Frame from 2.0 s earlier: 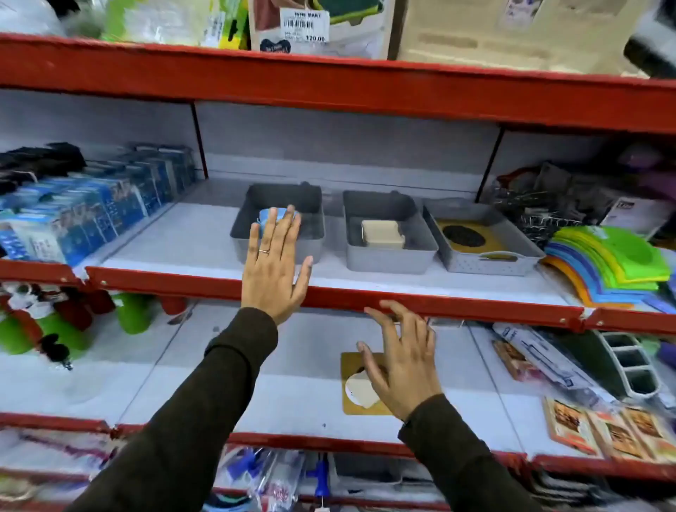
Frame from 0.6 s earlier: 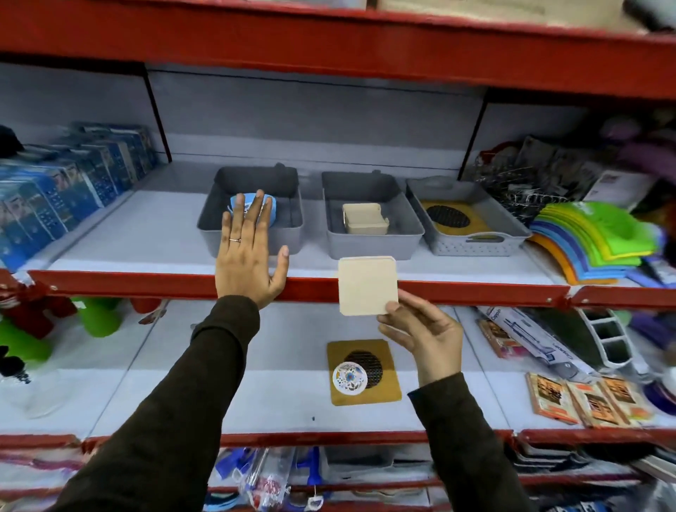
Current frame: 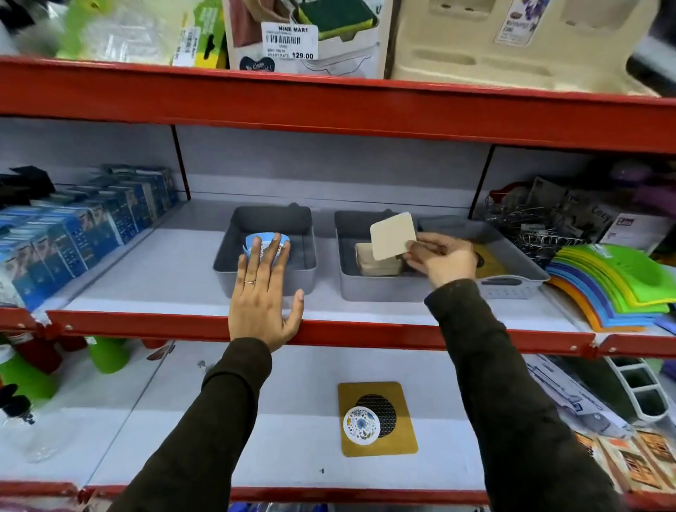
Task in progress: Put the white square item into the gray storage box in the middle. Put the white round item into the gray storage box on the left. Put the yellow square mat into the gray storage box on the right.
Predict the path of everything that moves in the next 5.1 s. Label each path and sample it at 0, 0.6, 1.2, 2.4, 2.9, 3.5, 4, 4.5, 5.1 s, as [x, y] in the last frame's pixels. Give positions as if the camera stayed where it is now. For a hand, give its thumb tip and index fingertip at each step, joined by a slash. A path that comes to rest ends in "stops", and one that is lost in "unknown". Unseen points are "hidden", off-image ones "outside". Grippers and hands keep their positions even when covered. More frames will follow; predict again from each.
white square coaster: [393, 235] [378, 257] stops
white round patterned coaster: [361, 425] [361, 425] [360, 423] [387, 311] [307, 238] [268, 248] stops
left hand: [298, 289]/[280, 245] [298, 290]/[280, 245] [296, 288]/[279, 245] [298, 290]/[275, 248] [297, 291]/[272, 242] [300, 296]/[281, 243] [354, 441]/[360, 412] [344, 448]/[341, 438] [332, 455]/[330, 440]
right hand: [409, 250]/[412, 241] [394, 250]/[403, 249] [355, 420]/[364, 408] [414, 328]/[419, 299] [324, 245]/[326, 235] [309, 237]/[308, 230] [406, 446]/[405, 433] [416, 452]/[412, 442] [453, 468]/[458, 457]

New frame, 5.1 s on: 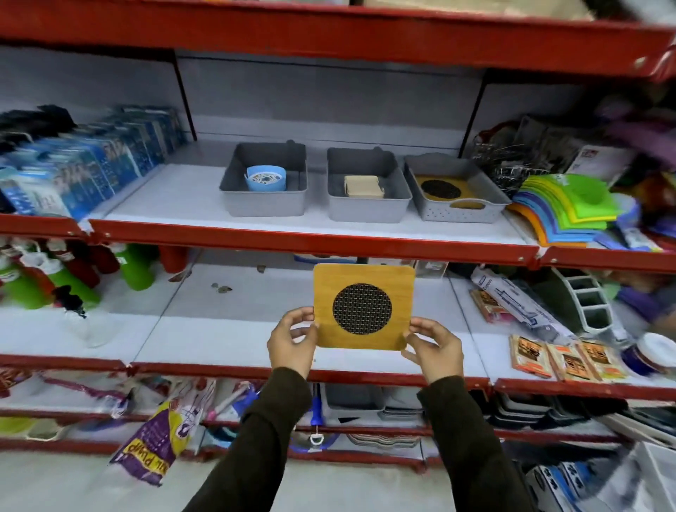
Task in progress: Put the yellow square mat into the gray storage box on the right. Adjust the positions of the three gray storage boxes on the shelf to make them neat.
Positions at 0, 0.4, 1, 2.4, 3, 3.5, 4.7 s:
yellow square mat with black mesh circle: [362, 307] [408, 219] [462, 172] [445, 192] stops
left hand: [315, 325]/[313, 314] [351, 238]/[352, 218] [431, 169]/[430, 163] [275, 162]/[274, 155] [254, 150]/[251, 152] [246, 136]/[262, 158] [351, 160]/[355, 177]
right hand: [406, 336]/[409, 327] [462, 258]/[464, 243] [513, 185]/[507, 179] [320, 156]/[309, 149] [281, 164]/[280, 159] [275, 143]/[276, 151] [376, 167]/[373, 169]

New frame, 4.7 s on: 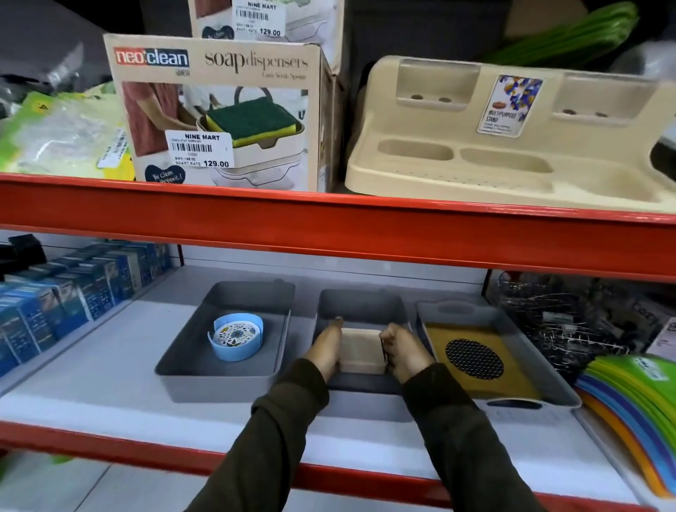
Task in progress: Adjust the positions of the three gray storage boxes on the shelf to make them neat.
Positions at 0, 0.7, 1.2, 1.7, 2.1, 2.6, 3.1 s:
white square coaster: [361, 348] [369, 361] stops
yellow square mat with black mesh circle: [475, 359] [481, 361] [478, 354] [486, 353] [494, 393] stops
plain gray storage box: [361, 348] [361, 348] [361, 348] [361, 348] [366, 356] [378, 404] [371, 415]
gray perforated storage box with handles: [488, 357] [488, 357] [488, 357] [488, 357] [503, 365] [526, 429] [532, 453]
left hand: [345, 318]/[351, 335] [480, 386]/[462, 360] [485, 382]/[472, 369] [489, 379]/[478, 348] [428, 393]/[410, 395] [437, 501]/[443, 450] [303, 424]/[287, 359]
right hand: [378, 333]/[373, 337] [489, 365]/[478, 356] [495, 387]/[480, 371] [498, 385]/[483, 364] [470, 396]/[466, 407] [489, 493]/[471, 460] [426, 486]/[409, 429]

